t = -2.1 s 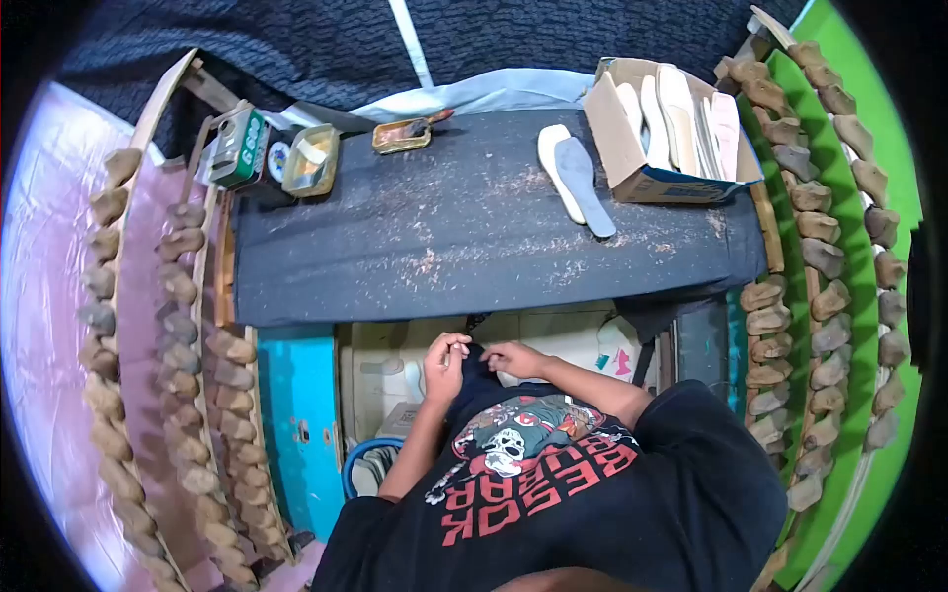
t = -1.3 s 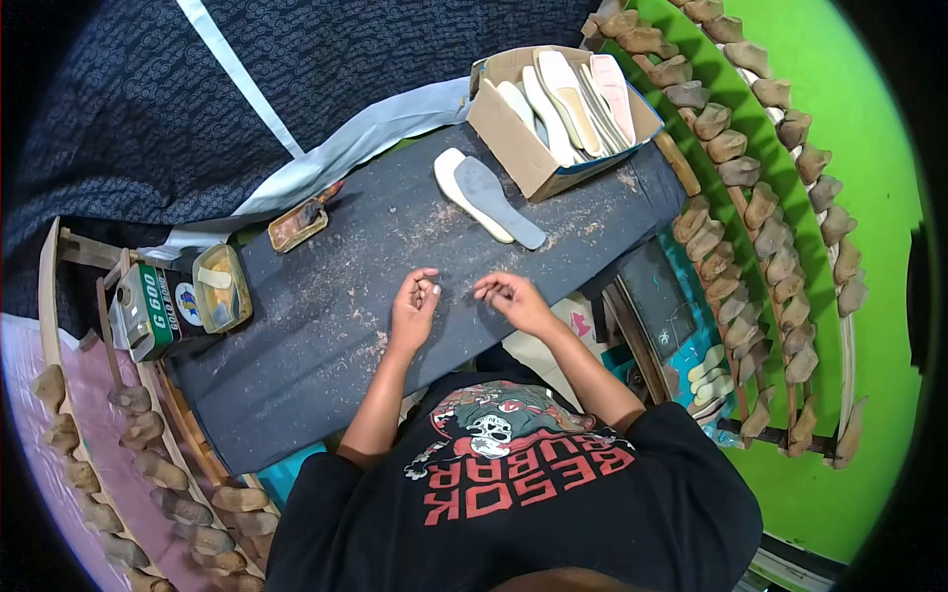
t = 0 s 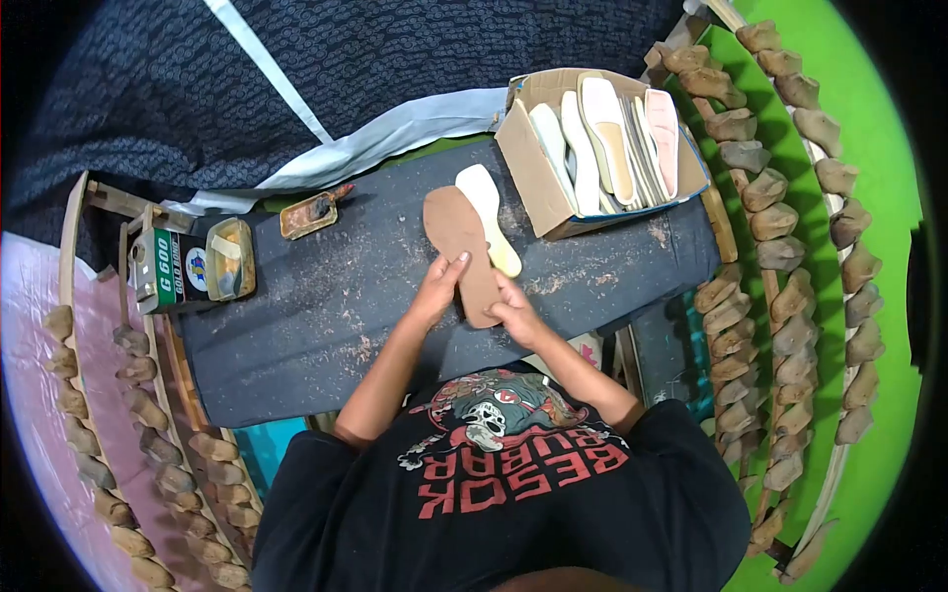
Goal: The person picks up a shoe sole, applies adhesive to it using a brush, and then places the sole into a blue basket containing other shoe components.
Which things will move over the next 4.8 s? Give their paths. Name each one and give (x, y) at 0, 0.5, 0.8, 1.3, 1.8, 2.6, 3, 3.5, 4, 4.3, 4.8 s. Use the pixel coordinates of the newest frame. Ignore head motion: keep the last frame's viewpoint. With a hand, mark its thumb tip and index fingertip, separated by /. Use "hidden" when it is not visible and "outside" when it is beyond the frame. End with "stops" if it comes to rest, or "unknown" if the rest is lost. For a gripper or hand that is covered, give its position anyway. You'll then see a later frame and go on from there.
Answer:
brown shoe sole with grey back: (467, 255) (414, 278) (381, 297) (329, 347) (327, 342) (322, 341) (326, 340) (329, 333) stops
glue brush with red-orange handle: (332, 197) (332, 197) (332, 197) (307, 200) (292, 207) (290, 206) (290, 206) (311, 190) (305, 205) stops
left hand: (467, 255)/(474, 247) (384, 270)/(423, 266) (343, 293)/(382, 282) (287, 355)/(320, 330) (283, 349)/(315, 324) (278, 347)/(309, 324) (281, 345)/(313, 320) (285, 340)/(316, 315) stops
right hand: (486, 309)/(474, 272) (452, 286)/(445, 273) (380, 235)/(386, 208) (301, 193)/(303, 187) (281, 203)/(288, 196) (281, 198)/(290, 193) (280, 197)/(291, 193) (300, 188)/(308, 180) (299, 208)/(300, 198) (293, 208)/(296, 200) (290, 205)/(296, 199)

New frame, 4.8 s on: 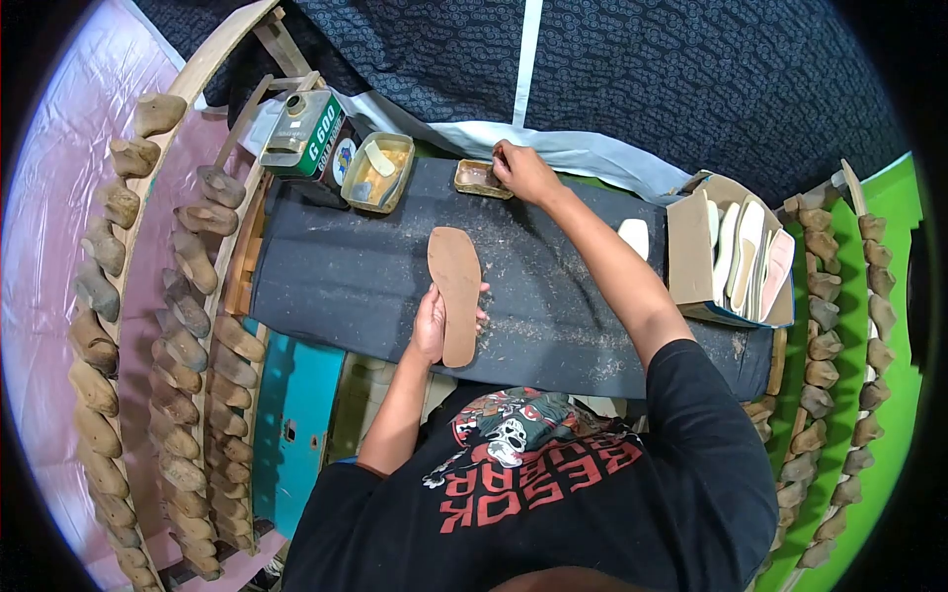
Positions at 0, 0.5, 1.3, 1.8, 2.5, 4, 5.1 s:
brown shoe sole with grey back: (458, 295) (464, 295) (528, 272) (539, 269) (554, 278) (518, 279) (460, 277)
glue brush with red-orange handle: (496, 169) (514, 147) (578, 202) (586, 224) (603, 212) (532, 248) (501, 165)
left hand: (433, 282)/(473, 273) (440, 282)/(482, 275) (502, 254)/(542, 259) (514, 250)/(554, 262) (529, 257)/(569, 271) (492, 258)/(533, 264) (432, 265)/(474, 264)
right hand: (497, 161)/(501, 159) (526, 140)/(525, 138) (592, 199)/(590, 187) (602, 213)/(601, 200) (608, 211)/(610, 198) (540, 249)/(536, 233) (496, 151)/(508, 149)

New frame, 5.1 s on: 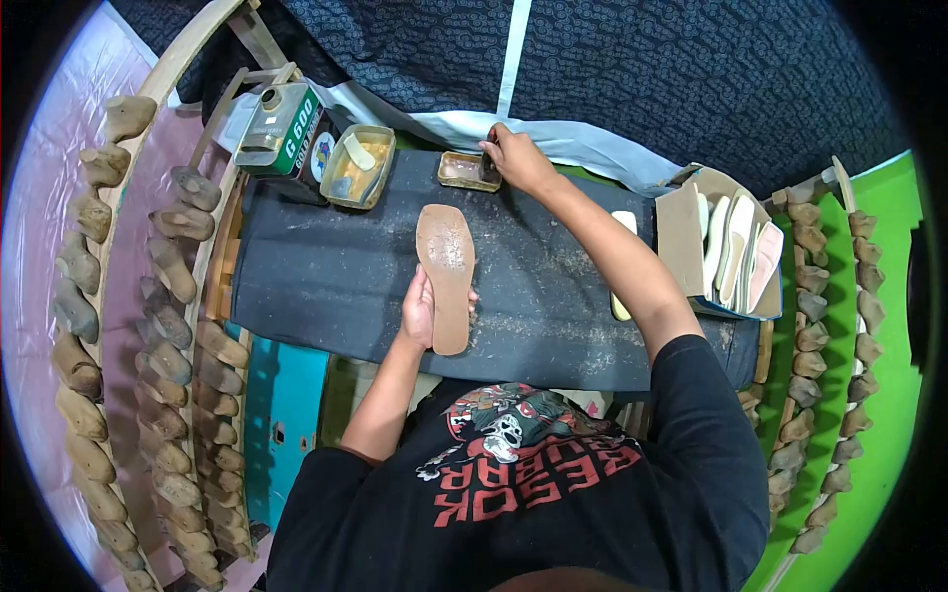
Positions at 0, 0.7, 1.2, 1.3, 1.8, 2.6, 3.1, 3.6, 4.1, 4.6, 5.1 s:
brown shoe sole with grey back: (447, 277) (462, 273) (508, 257) (521, 256) (539, 256) (540, 266) (539, 266) (544, 263) (550, 262) (540, 258) (538, 258)
glue brush with red-orange handle: (487, 158) (495, 156) (541, 194) (551, 200) (571, 213) (560, 200) (570, 200) (585, 190) (590, 182) (588, 248) (571, 283)
left hand: (418, 264)/(461, 262) (432, 255)/(477, 246) (480, 234)/(526, 236) (489, 228)/(536, 235) (511, 228)/(557, 236) (513, 245)/(557, 256) (511, 242)/(555, 260) (516, 241)/(562, 263) (523, 239)/(564, 260) (510, 232)/(553, 244) (507, 231)/(549, 234)
right hand: (483, 144)/(495, 141) (494, 138)/(503, 136) (562, 174)/(558, 168) (566, 194)/(567, 178) (575, 213)/(577, 197) (565, 197)/(567, 181) (576, 202)/(580, 185) (588, 191)/(595, 174) (599, 174)/(603, 161) (602, 248)/(602, 237) (576, 287)/(580, 278)

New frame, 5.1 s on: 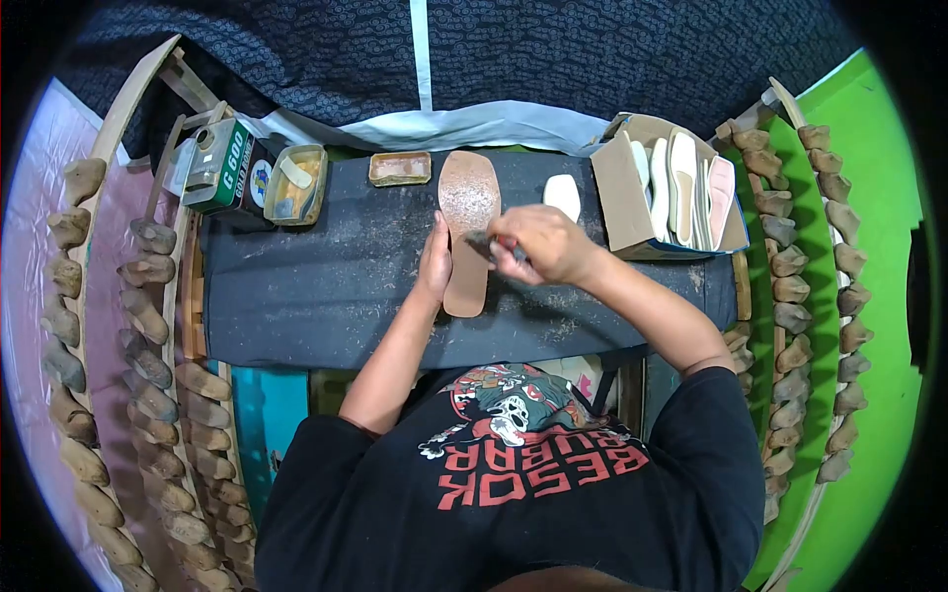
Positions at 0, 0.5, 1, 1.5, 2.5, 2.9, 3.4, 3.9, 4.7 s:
brown shoe sole with grey back: (468, 232) (407, 260) (345, 286) (341, 281) (374, 262) (404, 235) (417, 209) (429, 205) (440, 201)
glue brush with red-orange handle: (489, 243) (433, 141) (395, 159) (387, 154) (414, 135) (425, 180) (439, 247) (449, 253) (456, 251)
left hand: (430, 212)/(476, 207) (370, 249)/(415, 243) (307, 287)/(349, 268) (307, 282)/(348, 265) (336, 258)/(380, 241) (363, 222)/(413, 212) (377, 190)/(417, 180) (387, 185)/(428, 176) (399, 182)/(441, 173)
right hand: (497, 246)/(494, 235) (438, 125)/(442, 124) (385, 142)/(391, 132) (378, 141)/(387, 139) (419, 121)/(423, 119) (445, 167)/(438, 152) (463, 286)/(450, 271) (473, 276)/(461, 262) (474, 264)/(465, 252)

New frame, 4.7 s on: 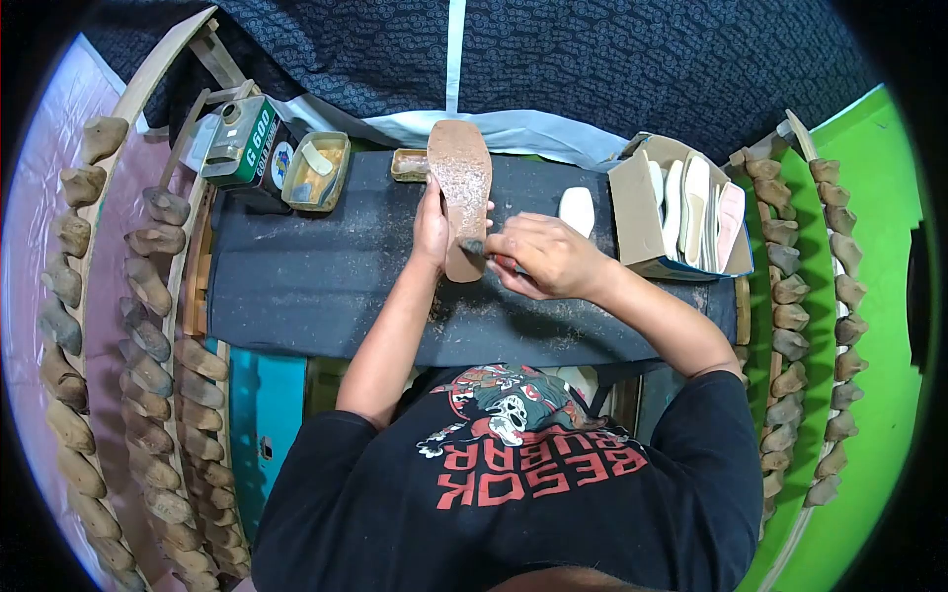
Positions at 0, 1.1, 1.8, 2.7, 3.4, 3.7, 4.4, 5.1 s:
brown shoe sole with grey back: (464, 200) (463, 197) (477, 201) (467, 188) (478, 189) (477, 190) (479, 193) (496, 202)
glue brush with red-orange handle: (483, 247) (483, 240) (503, 195) (505, 250) (519, 254) (521, 247) (535, 247) (551, 232)
left hand: (426, 176)/(467, 173) (424, 172)/(466, 162) (441, 176)/(482, 160) (425, 167)/(474, 158) (433, 165)/(483, 158) (435, 168)/(482, 159) (437, 170)/(485, 164) (462, 175)/(511, 178)
right hand: (499, 262)/(493, 249) (492, 248)/(490, 233) (513, 189)/(518, 176) (520, 245)/(527, 230) (534, 251)/(542, 237) (535, 249)/(544, 236) (551, 248)/(562, 237) (563, 235)/(571, 228)

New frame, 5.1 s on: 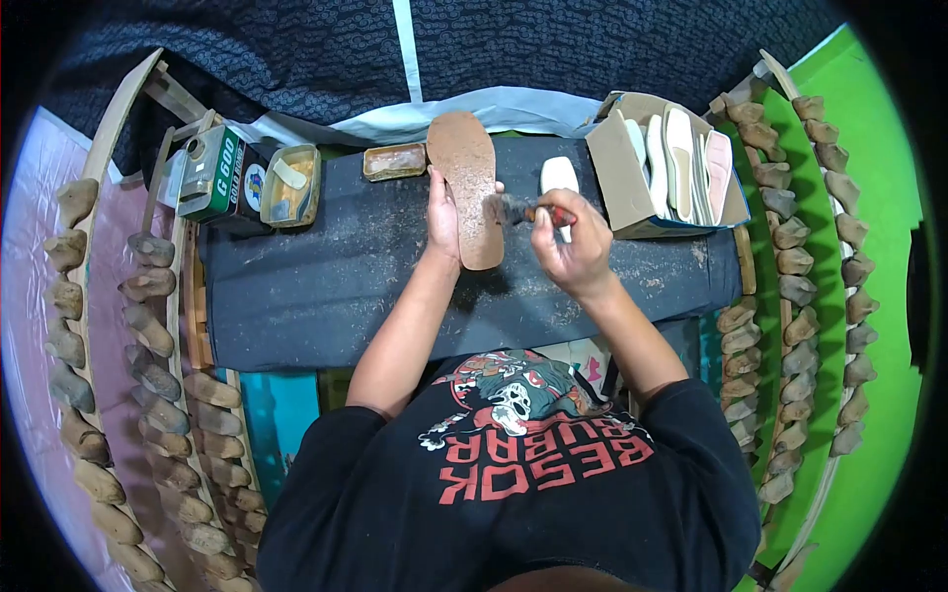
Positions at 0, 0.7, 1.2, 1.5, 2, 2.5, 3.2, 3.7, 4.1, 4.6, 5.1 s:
brown shoe sole with grey back: (470, 188) (472, 192) (478, 195) (493, 202) (485, 203) (496, 210) (511, 215) (525, 222) (464, 252) (386, 251) (388, 234)
glue brush with red-orange handle: (524, 212) (510, 271) (511, 260) (522, 210) (513, 225) (530, 237) (573, 198) (576, 200) (514, 155) (417, 145) (427, 153)
left hand: (430, 166)/(481, 161) (429, 170)/(481, 164) (437, 172)/(486, 168) (453, 175)/(498, 169) (440, 178)/(490, 171) (457, 185)/(507, 186) (471, 196)/(523, 199) (488, 205)/(534, 206) (428, 238)/(469, 235) (356, 241)/(390, 233) (357, 225)/(396, 219)
right hand: (538, 213)/(545, 204) (520, 270)/(528, 260) (521, 262)/(521, 252) (532, 210)/(537, 197) (523, 225)/(526, 211) (537, 238)/(541, 227) (580, 202)/(591, 190) (581, 201)/(587, 187) (541, 148)/(535, 145) (436, 138)/(434, 138) (440, 146)/(444, 143)

